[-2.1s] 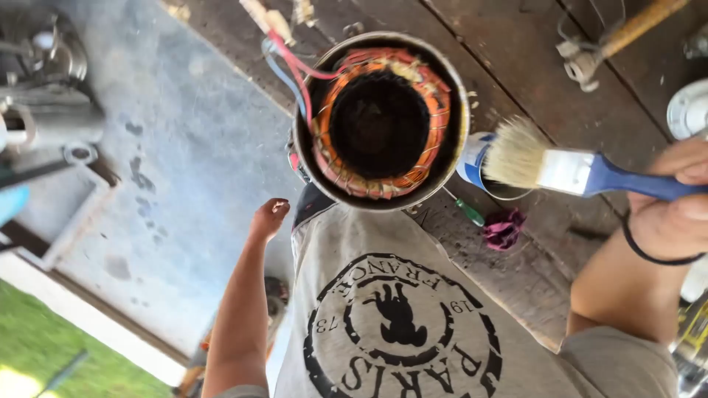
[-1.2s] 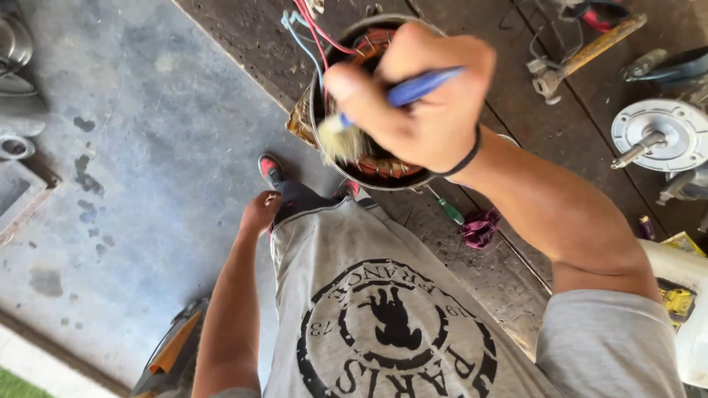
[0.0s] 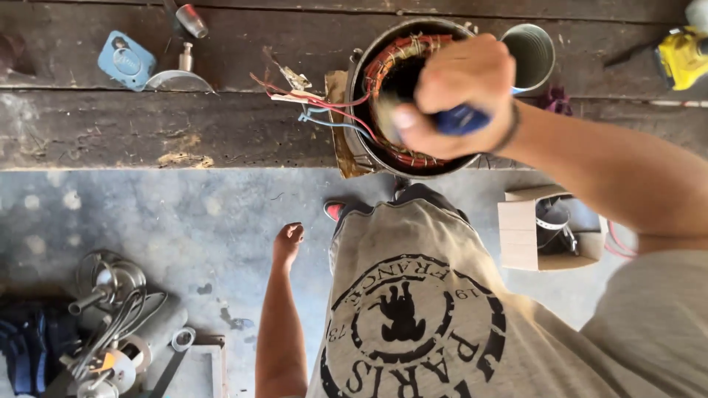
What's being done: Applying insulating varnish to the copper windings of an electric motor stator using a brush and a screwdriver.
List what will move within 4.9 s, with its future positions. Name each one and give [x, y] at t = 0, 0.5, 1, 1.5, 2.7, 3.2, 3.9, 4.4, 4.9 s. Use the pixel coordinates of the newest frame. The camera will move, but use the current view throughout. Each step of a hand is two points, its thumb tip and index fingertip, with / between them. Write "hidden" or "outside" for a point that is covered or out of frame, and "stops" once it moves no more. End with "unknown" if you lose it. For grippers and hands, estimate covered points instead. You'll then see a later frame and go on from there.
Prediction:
blue-handled paintbrush: [426, 117] [478, 121] [510, 103] [455, 98] [463, 121] [457, 116] [566, 70] [531, 75] [531, 75]
green-handled screwdriver: [501, 125] [501, 125] [501, 125] [501, 125] [501, 125] [501, 125] [501, 125] [501, 125] [623, 153]
left hand: [301, 229]/[302, 225] [324, 238]/[323, 234] [352, 243]/[350, 238] [350, 237]/[350, 234] [294, 194]/[288, 192] [324, 220]/[321, 219] [351, 222]/[343, 222] [413, 189]/[395, 189] [539, 182]/[539, 159]
right hand: [400, 111]/[436, 120] [455, 132]/[488, 118] [476, 117]/[517, 107] [470, 136]/[469, 95] [446, 147]/[463, 120] [463, 134]/[469, 125] [582, 75]/[583, 69] [517, 135]/[520, 113] [644, 159]/[630, 138]

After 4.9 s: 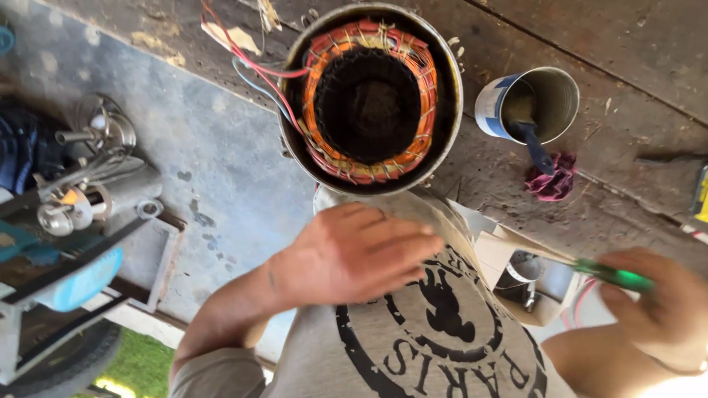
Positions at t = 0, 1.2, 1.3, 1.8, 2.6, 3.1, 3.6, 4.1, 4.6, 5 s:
green-handled screwdriver: [577, 265] [398, 138] [398, 136] [401, 140] [394, 138] [394, 135] stops
left hand: [430, 265]/[437, 244] [403, 152]/[394, 111] [402, 149]/[395, 109] [402, 147]/[396, 108] [398, 145]/[392, 112] [397, 142]/[396, 111] [396, 140]/[391, 114] [396, 140]/[389, 114] [399, 144]/[397, 110] [395, 142]/[399, 109]
right hand: [595, 282]/[596, 255] [421, 182]/[428, 178] [424, 180]/[428, 174] [416, 186]/[433, 175] [409, 195]/[423, 178] stops

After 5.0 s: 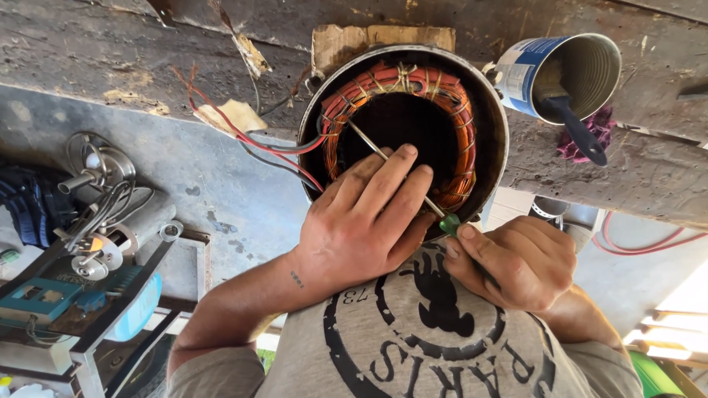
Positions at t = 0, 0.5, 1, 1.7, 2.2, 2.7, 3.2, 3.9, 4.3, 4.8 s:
blue-handled paintbrush: [569, 116] [569, 116] [569, 116] [569, 116] [569, 116] [569, 116] [567, 134] [490, 160] [329, 212] [399, 193]
green-handled screwdriver: [435, 208] [429, 202] [415, 200] [423, 201] [430, 206] outside [644, 85] stops
left hand: [431, 206]/[428, 169] [434, 209]/[424, 172] [435, 208]/[429, 164] [433, 207]/[426, 170] [436, 206]/[430, 165] [411, 229]/[423, 222] [401, 227]/[411, 216] [271, 179]/[284, 130] [268, 175]/[290, 102] [287, 169]/[285, 82]
right hand: [453, 241]/[468, 228] [453, 241]/[466, 227] [456, 240]/[471, 228] [456, 238]/[472, 227] [458, 235]/[471, 224] outside [554, 146]/[578, 104] unknown

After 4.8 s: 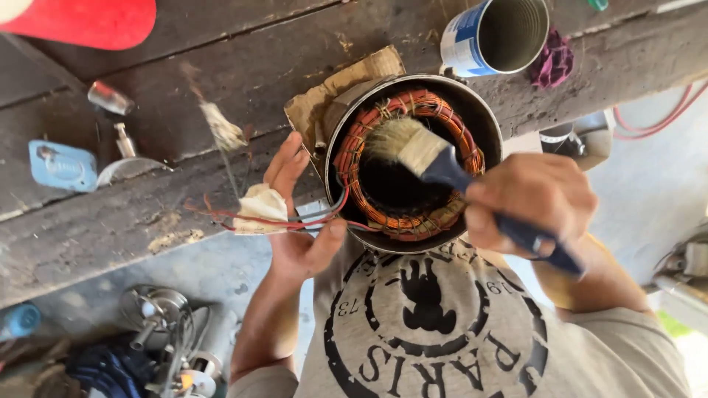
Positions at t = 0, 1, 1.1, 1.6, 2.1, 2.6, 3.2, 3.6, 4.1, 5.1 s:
blue-handled paintbrush: [465, 185] [566, 202] [639, 167] outside [607, 191] [610, 207] [575, 239] [613, 322] [600, 63] [580, 83]
left hand: [338, 219]/[303, 156] [335, 224]/[310, 148] [337, 225]/[310, 147] [334, 227]/[308, 148] [338, 230]/[310, 144] [337, 230]/[312, 147] [340, 222]/[311, 153] [352, 236]/[320, 177] [383, 279]/[369, 254] [318, 288]/[312, 282]
right hand: [462, 216]/[473, 202] [549, 185]/[570, 185] [548, 152]/[566, 157] [553, 188]/[558, 183] [500, 189]/[522, 195] [508, 210]/[529, 216] [501, 240]/[528, 230] [509, 255]/[521, 262] outside/[595, 0] [523, 17]/[543, 8]

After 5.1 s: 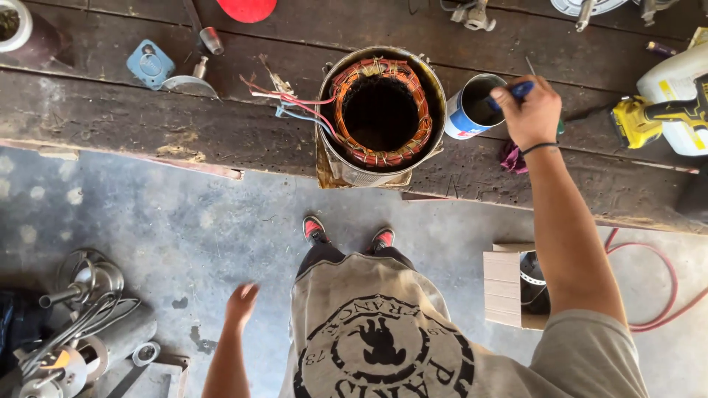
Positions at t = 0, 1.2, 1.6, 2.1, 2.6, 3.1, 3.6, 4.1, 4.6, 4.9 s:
blue-handled paintbrush: [503, 97] [402, 126] [387, 112] [388, 97] [422, 181] [352, 216] [356, 225] [386, 224] [352, 235] [327, 223]
left hand: [261, 285]/[258, 284] [272, 263]/[273, 261] [270, 254]/[272, 249] [252, 254]/[255, 251] [243, 241]/[247, 237] [253, 221]/[254, 220] [261, 308]/[258, 302] [251, 311]/[250, 306] [220, 280]/[221, 275] [214, 277]/[216, 272]
right hand: [491, 89]/[507, 94] [403, 110]/[416, 123] [380, 104]/[389, 111] [372, 89]/[387, 101] [430, 197]/[443, 205] [353, 232]/[359, 237] [361, 236]/[370, 246] [376, 239]/[382, 243] [346, 252]/[352, 260] [323, 237]/[326, 244]

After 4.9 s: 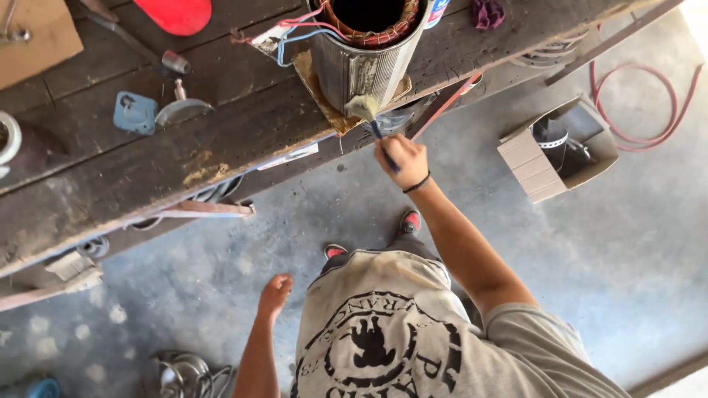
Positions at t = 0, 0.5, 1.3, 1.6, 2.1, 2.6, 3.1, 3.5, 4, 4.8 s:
blue-handled paintbrush: [375, 129] [377, 131] [370, 139] [427, 123] outside outside outside [451, 63] [442, 77] [474, 41]
left hand: [293, 277]/[290, 276] [275, 281]/[273, 280] [282, 283]/[279, 282] [295, 275]/[293, 275] [322, 268]/[319, 266] [390, 239]/[386, 240] [394, 220]/[386, 221] [372, 223]/[364, 224] [358, 236]/[350, 236] [337, 279]/[330, 278]
right hand: [378, 143]/[384, 149] [379, 139]/[383, 148] [371, 150]/[375, 157] [446, 124]/[445, 133] outside outside outside [460, 63]/[464, 70] [452, 77]/[455, 83] [485, 48]/[478, 64]

